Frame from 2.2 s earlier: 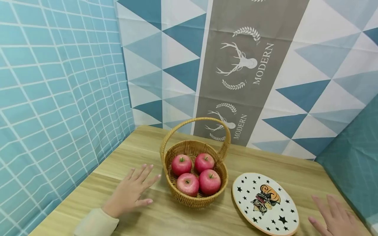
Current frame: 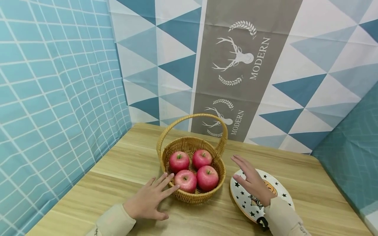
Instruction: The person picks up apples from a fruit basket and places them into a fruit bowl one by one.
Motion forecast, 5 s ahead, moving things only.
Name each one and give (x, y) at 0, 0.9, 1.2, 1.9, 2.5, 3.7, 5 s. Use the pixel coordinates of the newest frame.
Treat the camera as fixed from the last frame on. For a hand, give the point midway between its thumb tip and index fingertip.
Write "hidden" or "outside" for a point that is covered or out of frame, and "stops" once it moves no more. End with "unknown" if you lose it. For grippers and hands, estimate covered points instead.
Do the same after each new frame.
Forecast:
red apple: (207, 178) (207, 178) (207, 178) (207, 178) (206, 178) (206, 177) (215, 160)
right hand: (229, 167) (210, 163) (204, 169) (201, 173) (201, 179) (202, 177) (212, 161)

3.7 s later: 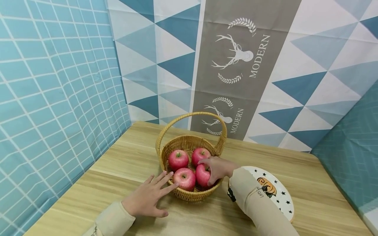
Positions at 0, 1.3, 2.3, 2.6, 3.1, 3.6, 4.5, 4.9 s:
red apple: (206, 175) (214, 158) (234, 159) (242, 161) (258, 167) (269, 175) (273, 181) (272, 182)
right hand: (201, 175) (211, 160) (227, 162) (237, 163) (254, 170) (266, 179) (272, 183) (269, 185)

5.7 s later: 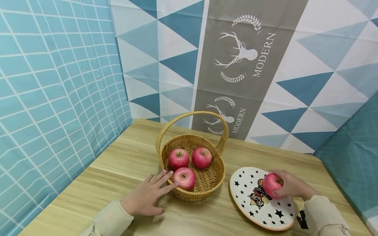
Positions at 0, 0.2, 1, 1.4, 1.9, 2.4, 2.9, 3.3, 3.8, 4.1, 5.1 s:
right hand: (269, 184) (267, 179) (246, 170) (234, 168) (217, 167) (200, 170) (182, 168) (177, 177) (176, 180) stops

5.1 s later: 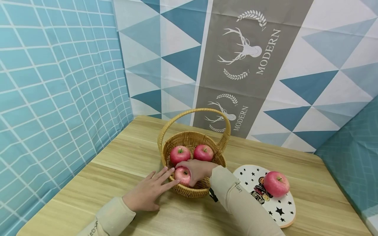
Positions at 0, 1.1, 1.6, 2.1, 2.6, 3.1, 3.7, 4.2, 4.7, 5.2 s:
pinkish red apple: (184, 176) (191, 174) (193, 170) (200, 168) (212, 166) (233, 166) (260, 172) (257, 174) (252, 173) (251, 173)
right hand: (180, 179) (186, 177) (187, 173) (194, 169) (205, 167) (229, 170) (254, 174) (251, 176) (246, 176) (246, 176)

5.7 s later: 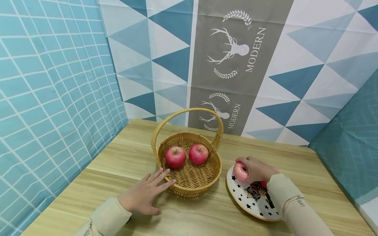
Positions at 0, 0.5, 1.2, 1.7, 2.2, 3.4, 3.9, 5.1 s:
right hand: (238, 174) (240, 173) (235, 160) (227, 155) (218, 154) (200, 146) (197, 149) (192, 152)

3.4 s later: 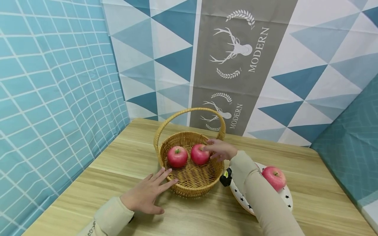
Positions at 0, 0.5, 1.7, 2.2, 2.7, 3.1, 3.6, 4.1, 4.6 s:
red apple: (200, 154) (200, 154) (199, 154) (199, 154) (200, 151) (202, 149) (201, 146) (211, 148) (216, 154)
right hand: (202, 146) (199, 149) (194, 152) (193, 154) (194, 152) (197, 150) (198, 147) (209, 150) (213, 156)

